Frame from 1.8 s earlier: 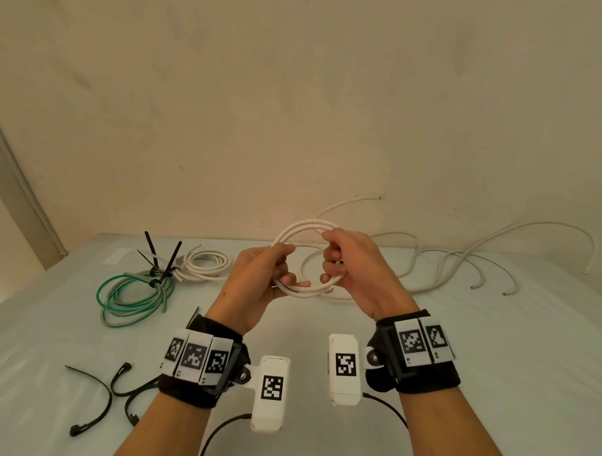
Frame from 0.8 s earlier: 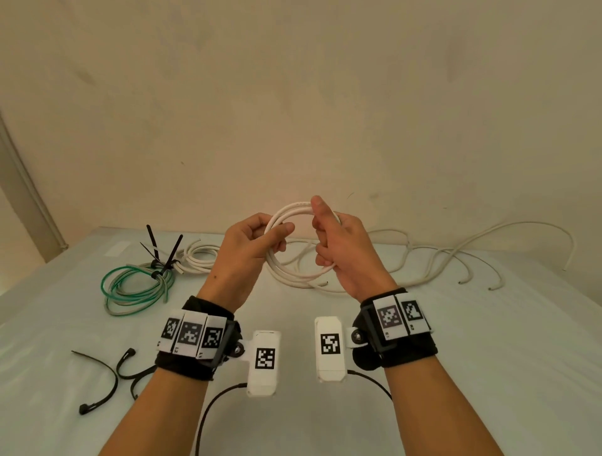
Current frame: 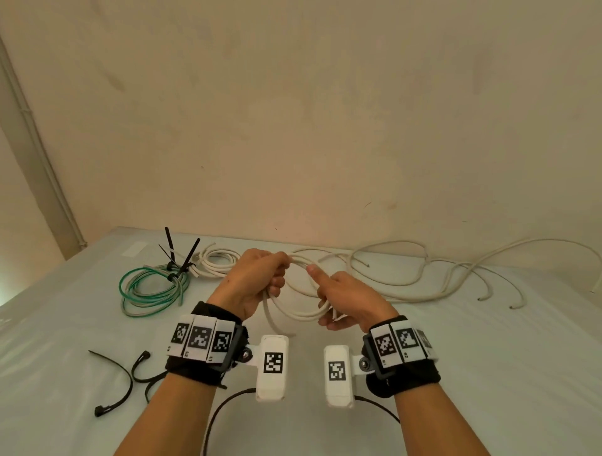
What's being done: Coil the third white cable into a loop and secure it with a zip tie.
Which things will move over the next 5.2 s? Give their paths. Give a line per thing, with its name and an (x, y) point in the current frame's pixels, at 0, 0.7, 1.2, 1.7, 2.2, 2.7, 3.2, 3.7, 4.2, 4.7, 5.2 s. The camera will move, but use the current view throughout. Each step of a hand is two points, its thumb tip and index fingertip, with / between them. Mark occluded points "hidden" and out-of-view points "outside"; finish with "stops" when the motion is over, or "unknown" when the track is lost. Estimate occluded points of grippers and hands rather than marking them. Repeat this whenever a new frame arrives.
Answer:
white cable: (299, 290) (305, 272) (293, 259) (292, 275) (277, 273) (287, 292) (287, 284) (280, 263) (276, 272) (275, 285) (234, 302)
left hand: (289, 262)/(289, 265) (288, 274)/(287, 277) (276, 261)/(268, 267) (274, 227)/(256, 259) (251, 233)/(233, 266) (281, 242)/(254, 264) (278, 227)/(270, 257) (236, 207)/(264, 249) (260, 231)/(245, 247) (270, 226)/(255, 253) (228, 245)/(211, 268)
right hand: (309, 261)/(316, 292) (314, 251)/(318, 255) (310, 237)/(305, 245) (304, 228)/(292, 248) (308, 264)/(285, 252) (314, 246)/(309, 243) (302, 248)/(289, 262) (311, 235)/(305, 262) (294, 262)/(285, 272) (283, 226)/(282, 245) (257, 238)/(246, 276)

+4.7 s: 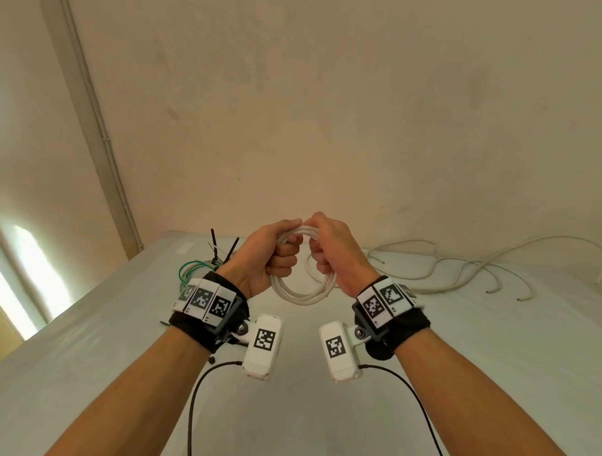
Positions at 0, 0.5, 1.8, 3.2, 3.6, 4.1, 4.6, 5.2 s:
white cable: (303, 266) (271, 280) (301, 276) (327, 289) (332, 293) (333, 300) (331, 308) (330, 307)
black zip tie: hidden (242, 314) (299, 236) (334, 242) (333, 247) (338, 254) stops
left hand: (298, 222)/(288, 241) (267, 237)/(256, 252) (313, 236)/(312, 258) (334, 235)/(328, 267) (333, 250)/(335, 258) (338, 255)/(333, 262) (339, 262)/(328, 267) (335, 259)/(325, 264)
right hand: (309, 221)/(308, 235) (288, 232)/(280, 261) (303, 263)/(302, 259) (336, 250)/(330, 266) (347, 236)/(342, 242) (345, 235)/(340, 238) (342, 238)/(332, 236) (341, 240)/(331, 239)

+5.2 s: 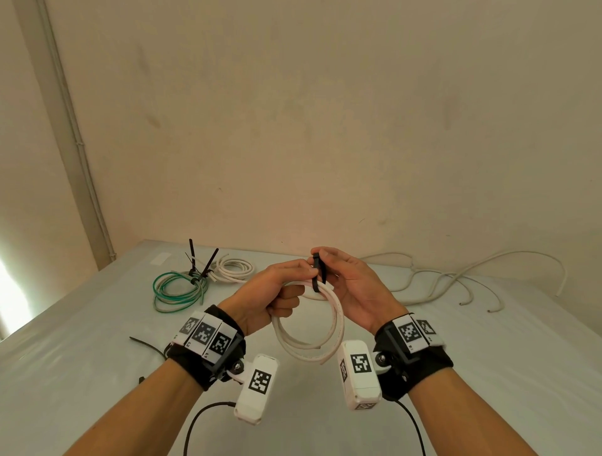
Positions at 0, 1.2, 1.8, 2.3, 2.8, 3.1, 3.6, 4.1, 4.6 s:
white cable: hidden (320, 297) (328, 318) (324, 305) (307, 291) (267, 282) (188, 262) (178, 257) (175, 268)
black zip tie: (318, 271) (312, 260) (329, 249) (327, 238) (288, 232) (268, 238) (243, 235) (219, 255) (210, 266)
left hand: (315, 272)/(305, 278) (311, 242)/(315, 258) (323, 266)/(328, 273) (322, 255)/(328, 264) (289, 245)/(297, 241) (263, 260)/(258, 257) (226, 275)/(235, 267) (204, 271)/(205, 275) (205, 276)/(208, 281)
right hand: (321, 254)/(311, 252) (317, 242)/(315, 245) (334, 217)/(334, 220) (326, 232)/(323, 239) (306, 255)/(300, 272) (301, 269)/(286, 266) (262, 278)/(256, 278) (245, 289)/(241, 286) (238, 286)/(246, 294)

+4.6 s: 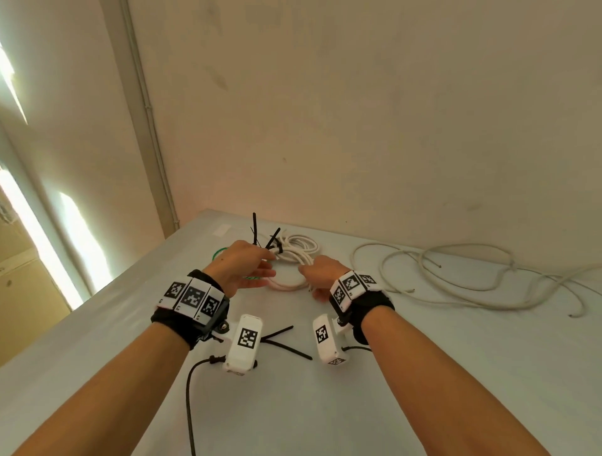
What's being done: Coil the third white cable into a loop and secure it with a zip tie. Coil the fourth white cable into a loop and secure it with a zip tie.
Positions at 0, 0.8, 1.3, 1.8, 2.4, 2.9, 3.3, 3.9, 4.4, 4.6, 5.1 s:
white cable: (287, 269) (405, 314) stops
white cable: (504, 272) (504, 272) (421, 270) (392, 223) (381, 187) (395, 209) (394, 214) (317, 152) (330, 193) (375, 237) (417, 248)
long off-white cable: (534, 303) (539, 306) (591, 324) (597, 323) outside stops
left hand: (273, 256)/(274, 260) (361, 283)/(371, 282) (370, 264)/(375, 269) (349, 203)/(357, 196) (355, 150)/(367, 141) (367, 182)/(378, 176) (373, 230)/(389, 245) (341, 137)/(356, 172) (358, 196)/(371, 215) (366, 245)/(361, 277) (405, 262)/(366, 248)
right hand: (303, 268)/(309, 277) (386, 308)/(387, 303) (391, 317)/(387, 311) (425, 313)/(430, 313) (426, 249)/(420, 262) (422, 182)/(401, 215) (435, 200)/(421, 216) (408, 311)/(408, 296) (438, 275)/(426, 271) (488, 253)/(479, 249) (523, 192)/(518, 206)

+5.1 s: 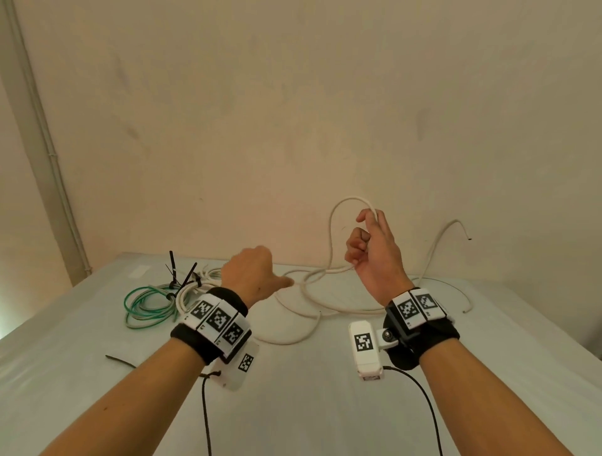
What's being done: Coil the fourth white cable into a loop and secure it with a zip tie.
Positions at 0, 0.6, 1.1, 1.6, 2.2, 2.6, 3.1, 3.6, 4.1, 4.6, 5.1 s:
white cable: (325, 268) (318, 277) (320, 274) (342, 243) (313, 229) (304, 252) (333, 268) (332, 262) (330, 254) (315, 238) (309, 243)
left hand: (297, 278)/(266, 270) (292, 256)/(292, 259) (304, 234)/(312, 238) (324, 233)/(343, 232) (289, 194)/(300, 199) (261, 210)/(273, 217) (320, 237)/(317, 245) (320, 224)/(316, 232) (322, 211)/(320, 221) (293, 213)/(296, 233) (282, 221)/(284, 240)
right hand: (366, 216)/(362, 226) (368, 213)/(355, 222) (335, 237)/(342, 249) (384, 194)/(371, 200) (307, 269)/(310, 289) (337, 271)/(335, 277) (356, 244)/(350, 240) (350, 223)/(333, 236) (347, 209)/(342, 226) (329, 234)/(342, 244) (328, 244)/(320, 245)

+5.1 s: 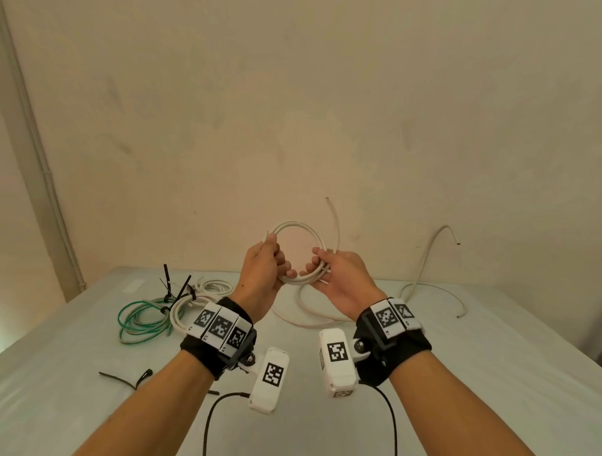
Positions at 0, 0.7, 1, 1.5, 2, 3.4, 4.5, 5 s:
white cable: (300, 253) (302, 279) (291, 287) (289, 289) (277, 286) (286, 299) (296, 298) (296, 304)
left hand: (273, 233)/(275, 251) (280, 252)/(279, 267) (275, 256)/(273, 272) (252, 237)/(266, 257) (246, 245)/(256, 263) (276, 271)/(267, 282) (279, 280)/(272, 282) (291, 280)/(298, 285)
right hand: (319, 253)/(312, 255) (320, 248)/(322, 269) (305, 263)/(304, 277) (296, 258)/(310, 275) (351, 252)/(336, 268) (309, 263)/(299, 275) (311, 271)/(299, 287) (294, 257)/(292, 284)

